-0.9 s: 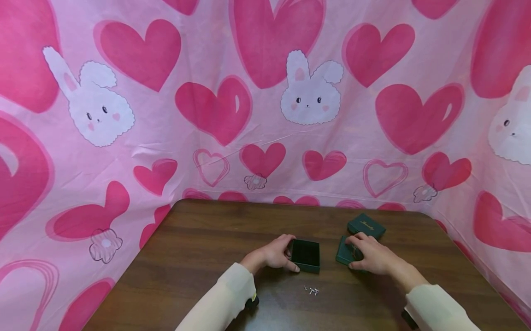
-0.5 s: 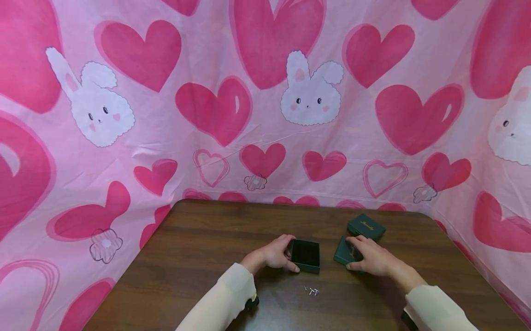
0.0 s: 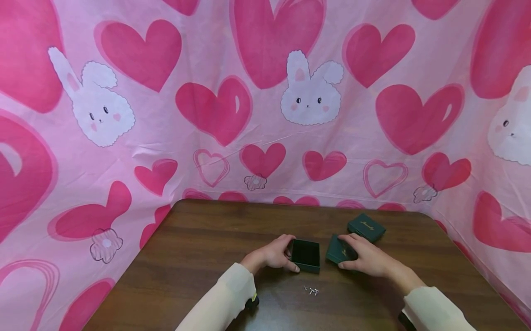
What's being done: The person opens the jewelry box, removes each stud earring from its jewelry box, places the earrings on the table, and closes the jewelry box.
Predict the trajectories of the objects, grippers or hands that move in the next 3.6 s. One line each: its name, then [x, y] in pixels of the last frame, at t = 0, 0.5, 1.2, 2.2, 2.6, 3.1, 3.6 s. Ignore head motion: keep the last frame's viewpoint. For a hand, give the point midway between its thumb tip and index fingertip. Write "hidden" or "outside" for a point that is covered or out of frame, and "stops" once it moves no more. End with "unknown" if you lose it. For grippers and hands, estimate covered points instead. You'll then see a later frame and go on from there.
dark green jewelry box lid: [341, 251] [336, 252] [330, 256] [315, 255] [307, 252] stops
right hand: [339, 253] [332, 253] [327, 257] [311, 257] [304, 255] stops

